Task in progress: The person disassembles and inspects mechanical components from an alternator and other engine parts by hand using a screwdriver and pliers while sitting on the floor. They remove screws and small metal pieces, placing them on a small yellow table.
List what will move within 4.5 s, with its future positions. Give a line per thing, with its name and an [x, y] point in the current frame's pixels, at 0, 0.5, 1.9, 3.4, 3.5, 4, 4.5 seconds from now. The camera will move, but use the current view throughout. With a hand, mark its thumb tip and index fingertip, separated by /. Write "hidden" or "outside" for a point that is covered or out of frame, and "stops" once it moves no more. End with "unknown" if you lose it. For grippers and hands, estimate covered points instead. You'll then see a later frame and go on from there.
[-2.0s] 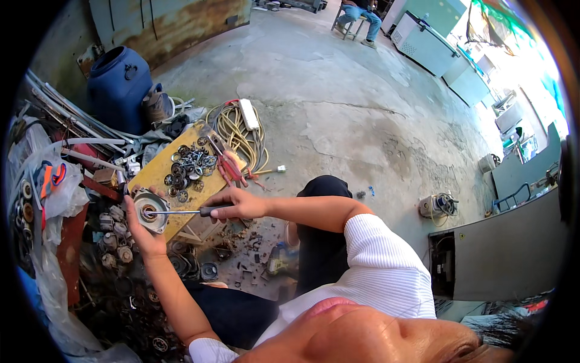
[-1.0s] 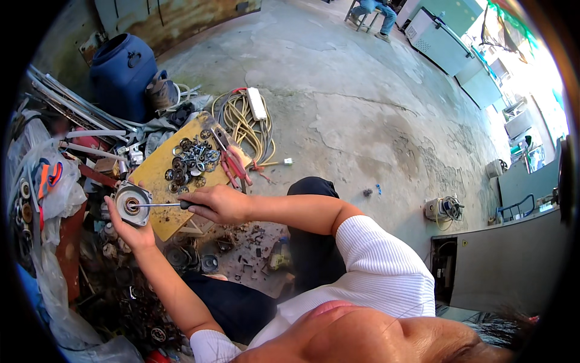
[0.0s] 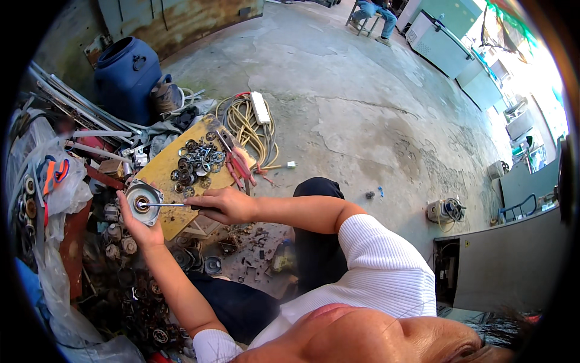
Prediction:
left hand: [117, 194]/[132, 180] [121, 192]/[137, 179] [116, 193]/[137, 176] [113, 197]/[133, 172] [113, 197]/[132, 172] [108, 201]/[120, 172] [120, 196]/[127, 174]
right hand: [206, 214]/[188, 201] [211, 207]/[189, 197] [207, 205]/[192, 196] [205, 206]/[193, 200] [203, 209]/[192, 209] [194, 214]/[175, 207] [193, 215]/[177, 208]

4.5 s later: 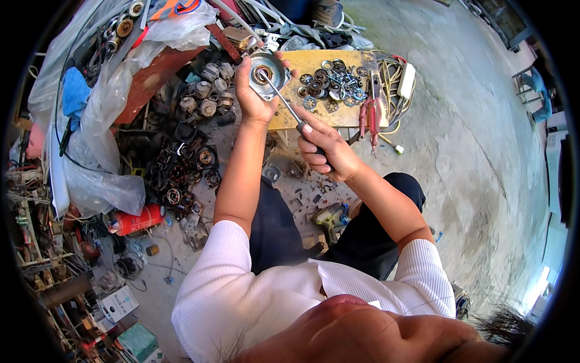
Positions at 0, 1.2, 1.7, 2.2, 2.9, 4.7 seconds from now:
round silver metal motor end cover: [266, 74] [236, 80] [254, 79] [263, 78] [275, 72] [259, 80]
long screwdriver with dark handle: [298, 121] [298, 114] [304, 124] [311, 122] [299, 109] [303, 122]
left hand: [242, 60]/[263, 46] [204, 65]/[236, 54] [223, 60]/[256, 51] [234, 59]/[265, 45] [262, 58]/[270, 46] [232, 63]/[257, 48]
right hand: [307, 127]/[293, 108] [308, 128]/[298, 115] [318, 128]/[298, 118] [327, 123]/[303, 117] [305, 134]/[303, 105] [316, 125]/[297, 111]

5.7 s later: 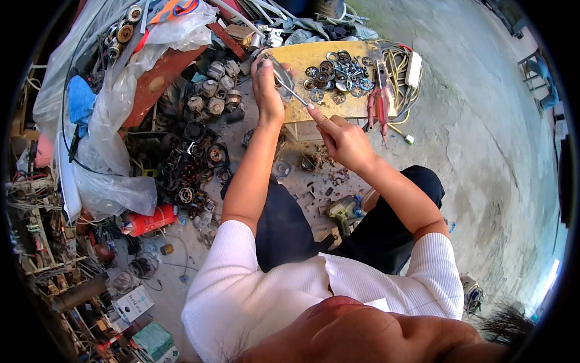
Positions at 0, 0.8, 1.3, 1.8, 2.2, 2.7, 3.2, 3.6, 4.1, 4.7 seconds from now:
round silver metal motor end cover: [279, 78] [262, 81] [264, 80] [271, 79] [281, 74] [267, 73] [265, 83] [301, 95] [294, 86] [296, 84]
long screwdriver with dark handle: [309, 107] [311, 121] [313, 120] [310, 123] [308, 112] [299, 100] [332, 111] [343, 118] [345, 127] [345, 126]
left hand: [263, 62]/[272, 54] [236, 62]/[264, 56] [235, 63]/[263, 53] [242, 66]/[267, 49] [257, 62]/[276, 46] [243, 58]/[258, 48] [247, 62]/[268, 62] [288, 67]/[314, 77] [278, 59]/[309, 66] [279, 59]/[307, 59]
right hand: [326, 129]/[311, 107] [318, 124]/[304, 110] [322, 121]/[305, 108] [317, 125]/[301, 107] [313, 130]/[304, 104] [314, 122]/[298, 96] [334, 117]/[326, 98] [344, 123]/[337, 104] [353, 133]/[337, 114] [355, 125]/[334, 111]

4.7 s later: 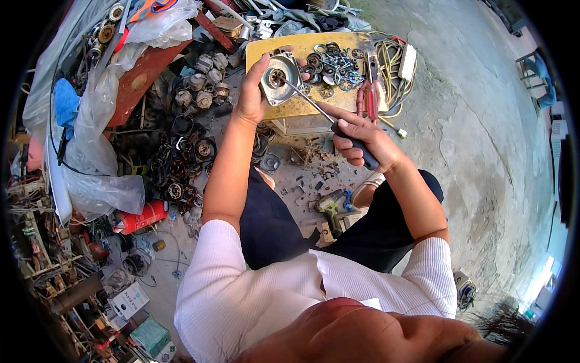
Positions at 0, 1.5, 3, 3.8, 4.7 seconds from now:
round silver metal motor end cover: [280, 78] [284, 85] [290, 88] [286, 87] [292, 96]
left hand: [262, 53]/[293, 51] [267, 55]/[300, 64] [266, 66]/[302, 61] [257, 63]/[298, 58] [272, 68]/[315, 71]
right hand: [342, 121]/[321, 106] [343, 113]/[331, 97] [333, 142]/[321, 120] [337, 141]/[323, 119] [340, 147]/[326, 125]

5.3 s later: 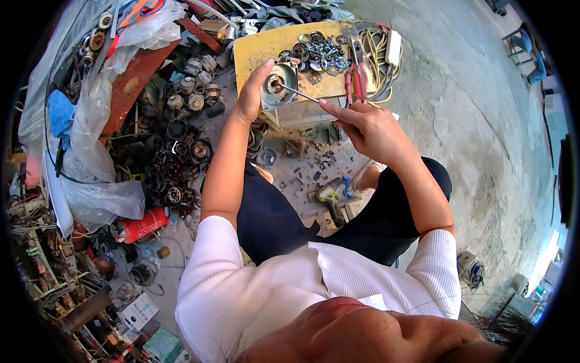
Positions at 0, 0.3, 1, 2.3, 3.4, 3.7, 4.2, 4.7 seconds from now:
round silver metal motor end cover: [277, 85] [281, 86] [295, 109] [316, 130] [284, 146] [271, 145] [261, 136] [264, 135]
long screwdriver with dark handle: [324, 103] [324, 104] [360, 129] [345, 128] [362, 131] [348, 136] [340, 128] [332, 134]
left hand: [267, 59]/[297, 63] [277, 69]/[296, 62] [285, 95]/[303, 82] [328, 147]/[315, 113] [255, 128]/[291, 127] [228, 141]/[271, 120] [220, 143]/[250, 113] [227, 146]/[248, 114]
right hand: [346, 125]/[324, 105] [343, 124]/[326, 103] [375, 143]/[353, 126] [353, 136]/[349, 130] [375, 117]/[373, 120] [380, 115]/[368, 121] [367, 126]/[358, 124] [362, 126]/[350, 132]

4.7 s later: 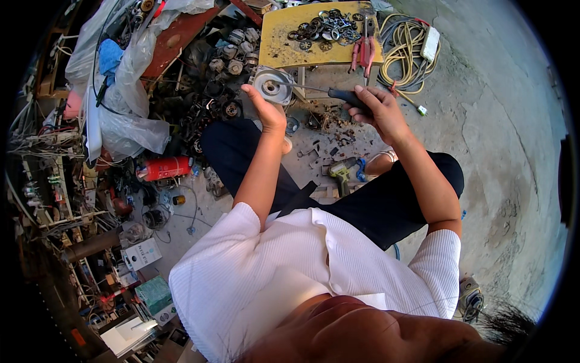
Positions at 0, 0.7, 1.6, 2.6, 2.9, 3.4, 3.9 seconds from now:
round silver metal motor end cover: [273, 87] [278, 92] [340, 107] [314, 147] [312, 146] hidden hidden
long screwdriver with dark handle: [330, 92] [331, 98] [381, 120] [368, 125] [365, 125] [363, 128] [358, 132]
left hand: [237, 90]/[263, 70] [242, 85]/[279, 72] [345, 124]/[344, 87] [312, 145]/[311, 149] [307, 144]/[308, 147] [299, 137]/[301, 136] [322, 139]/[316, 133]
right hand: [359, 87]/[350, 93] [354, 94]/[346, 96] [381, 115]/[386, 111] [372, 126]/[377, 124] [370, 126]/[374, 124] [368, 130]/[373, 127] [364, 134]/[368, 130]

